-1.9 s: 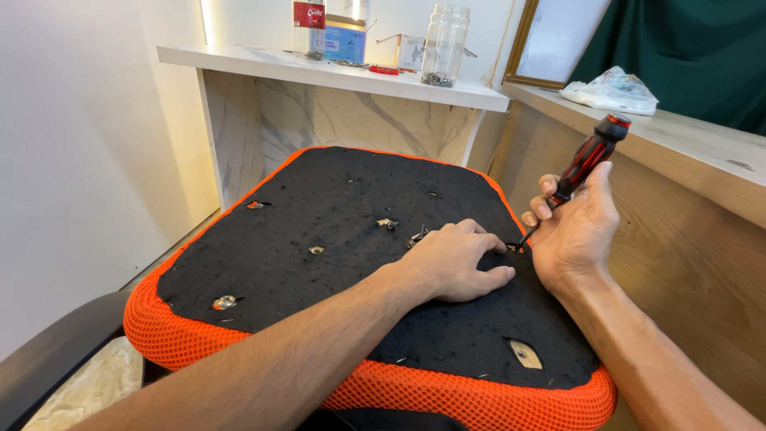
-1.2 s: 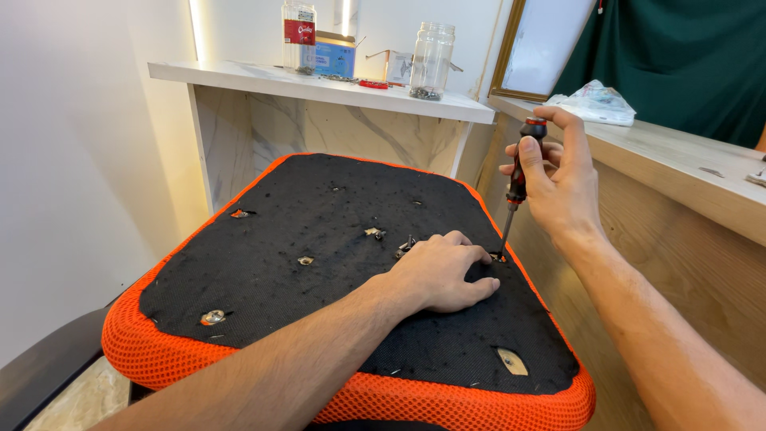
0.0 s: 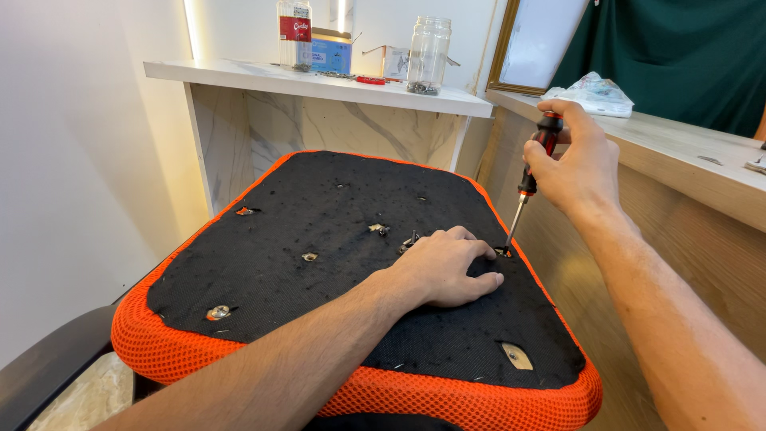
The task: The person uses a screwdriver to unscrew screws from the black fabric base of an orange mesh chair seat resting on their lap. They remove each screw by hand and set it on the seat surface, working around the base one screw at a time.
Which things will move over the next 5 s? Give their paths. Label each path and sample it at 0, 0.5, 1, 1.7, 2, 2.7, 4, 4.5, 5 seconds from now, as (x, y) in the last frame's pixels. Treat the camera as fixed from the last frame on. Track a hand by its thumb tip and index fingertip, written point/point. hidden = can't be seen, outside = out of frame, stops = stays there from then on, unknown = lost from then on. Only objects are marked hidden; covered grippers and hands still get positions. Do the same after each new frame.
right hand: (530, 142)/(543, 108) (531, 142)/(536, 111) (541, 143)/(543, 111) (527, 156)/(533, 106) (527, 146)/(530, 102) (521, 159)/(539, 104) (526, 147)/(543, 95) stops

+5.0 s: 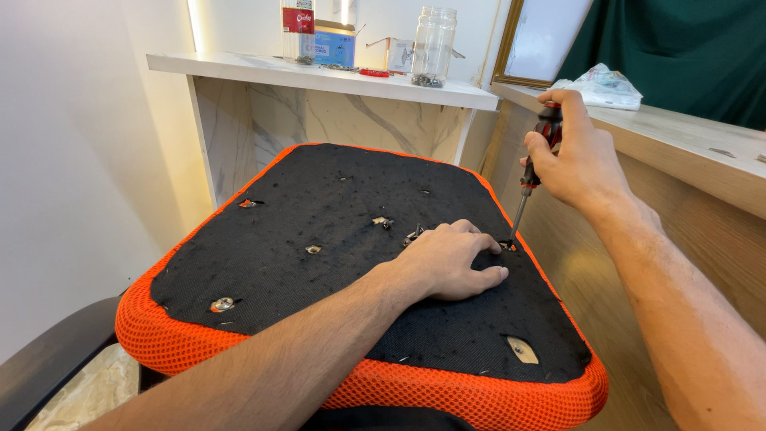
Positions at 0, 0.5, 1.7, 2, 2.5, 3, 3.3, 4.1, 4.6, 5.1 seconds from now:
red and black screwdriver: (534, 165) (533, 163) (540, 162) (549, 164) (545, 164) (529, 162) (540, 164) (549, 165) (546, 165) (539, 163)
right hand: (532, 139)/(546, 102) (532, 137)/(543, 101) (533, 142)/(552, 97) (542, 141)/(569, 107) (541, 143)/(560, 99) (524, 145)/(539, 96) (531, 145)/(554, 101) (545, 148)/(570, 114) (548, 133)/(568, 105) (535, 139)/(552, 99)

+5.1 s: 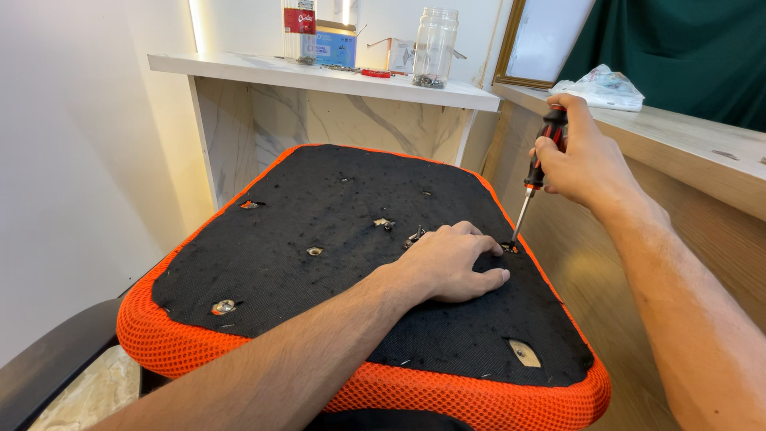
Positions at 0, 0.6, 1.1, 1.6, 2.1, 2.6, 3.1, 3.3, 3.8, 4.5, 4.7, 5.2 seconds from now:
right hand: (536, 142)/(553, 101) (548, 136)/(567, 110) (539, 137)/(558, 107) (543, 133)/(568, 107) (541, 133)/(557, 100) (550, 136)/(567, 116) (547, 132)/(560, 113) (547, 130)/(550, 104) (556, 143)/(569, 114) (526, 148)/(549, 105) (530, 154)/(552, 104) (538, 153)/(566, 115)

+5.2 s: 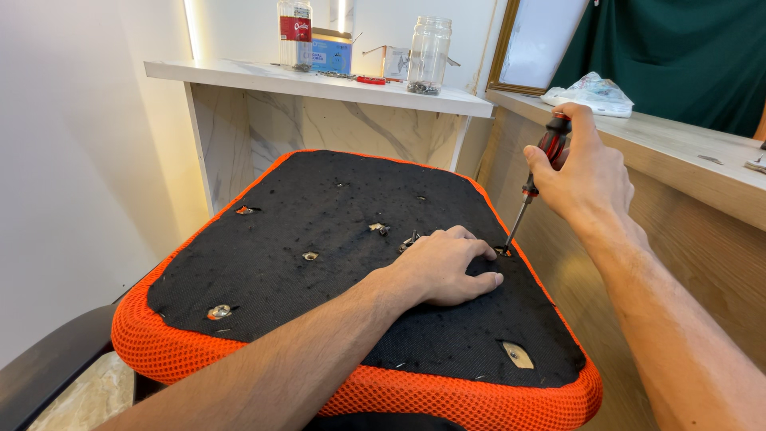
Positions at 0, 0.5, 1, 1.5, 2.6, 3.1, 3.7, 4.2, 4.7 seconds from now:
right hand: (534, 156)/(561, 119) (536, 149)/(555, 116) (535, 147)/(557, 113) (527, 145)/(542, 102) (519, 155)/(543, 112) (533, 151)/(559, 115) (537, 153)/(560, 108) (528, 149)/(556, 104) (519, 150)/(534, 102)

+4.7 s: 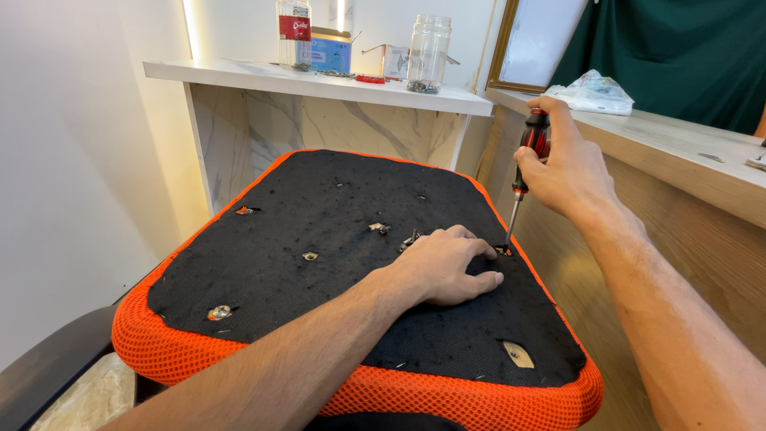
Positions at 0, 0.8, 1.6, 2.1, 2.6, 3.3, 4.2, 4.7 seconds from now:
red and black screwdriver: (524, 169) (533, 169) (539, 170) stops
right hand: (519, 150)/(534, 102) (531, 137)/(540, 110) (542, 133)/(556, 107) (547, 139)/(554, 113) (528, 152)/(541, 117) (537, 137)/(551, 108) (532, 137)/(548, 107) (538, 139)/(556, 109)

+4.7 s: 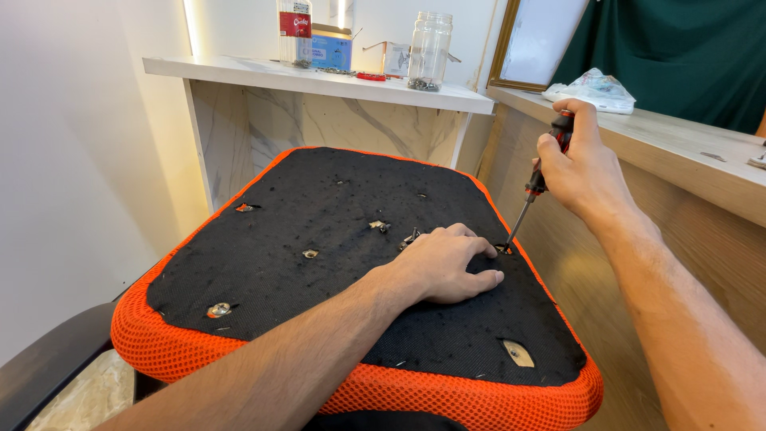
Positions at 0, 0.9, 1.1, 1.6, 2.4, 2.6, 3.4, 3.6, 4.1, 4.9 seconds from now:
red and black screwdriver: (541, 171) (540, 170) (536, 168) (543, 169) (531, 169) (532, 167) (536, 169) (544, 169) (550, 170) (559, 174)
right hand: (539, 138)/(556, 108) (537, 141)/(553, 106) (531, 149)/(546, 113) (539, 144)/(554, 114) (533, 133)/(537, 109) (522, 137)/(540, 113) (534, 142)/(543, 111) (533, 147)/(555, 119) (546, 150)/(566, 118) (634, 121)/(570, 132)

